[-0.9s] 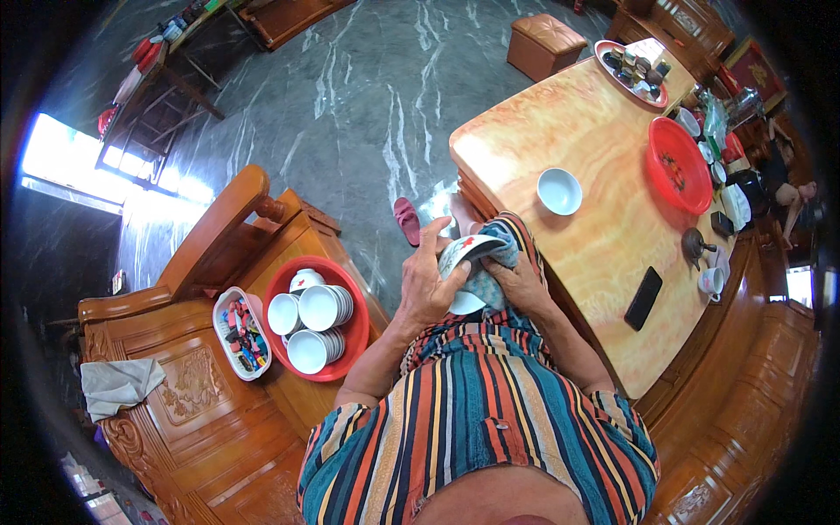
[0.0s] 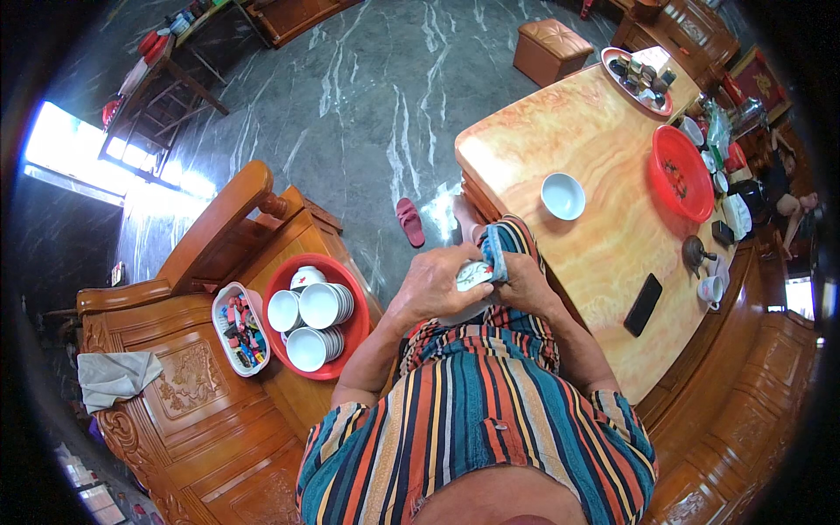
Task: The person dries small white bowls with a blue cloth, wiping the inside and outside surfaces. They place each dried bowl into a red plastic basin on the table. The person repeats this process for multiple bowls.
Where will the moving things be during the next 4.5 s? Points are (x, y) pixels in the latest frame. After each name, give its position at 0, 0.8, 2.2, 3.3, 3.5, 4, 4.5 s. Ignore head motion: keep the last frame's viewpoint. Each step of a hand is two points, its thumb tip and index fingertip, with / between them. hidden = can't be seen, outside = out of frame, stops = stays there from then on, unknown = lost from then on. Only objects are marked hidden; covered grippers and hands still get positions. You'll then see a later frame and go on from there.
small white bowl with red flower pattern: (470, 286) (486, 259) (471, 285) (478, 246) (478, 257) (484, 255) (491, 248)
blue patterned cloth: (495, 259) (504, 262) (495, 258) (489, 287) (487, 285) (495, 273) (501, 269)
left hand: (487, 288)/(477, 257) (466, 277)/(470, 229) (472, 282)/(471, 259) (464, 247)/(454, 228) (465, 260)/(462, 240) (485, 272)/(465, 221) (467, 268)/(467, 222)
right hand: (484, 281)/(483, 265) (493, 256)/(490, 239) (490, 279)/(484, 269) (479, 264)/(469, 257) (480, 272)/(475, 261) (486, 260)/(482, 246) (493, 254)/(492, 236)

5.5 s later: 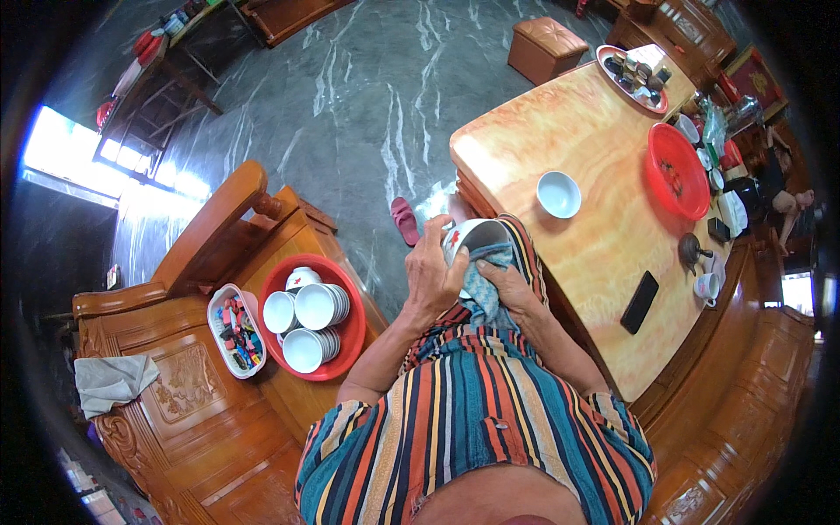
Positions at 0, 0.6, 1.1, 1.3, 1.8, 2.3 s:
small white bowl with red flower pattern: (476, 249) (473, 295) (484, 228) (484, 233) (478, 296) (475, 288)
blue patterned cloth: (486, 280) (493, 259) (499, 258) (495, 260) stops
left hand: (460, 251)/(448, 220) (483, 283)/(473, 261) (485, 256)/(453, 210) (469, 260)/(450, 214) (466, 295)/(466, 234) (465, 277)/(450, 227)
right hand: (479, 261)/(471, 256) (489, 276)/(483, 265) (484, 241)/(482, 224) (481, 249)/(480, 229) (494, 278)/(486, 260) (489, 273)/(486, 260)

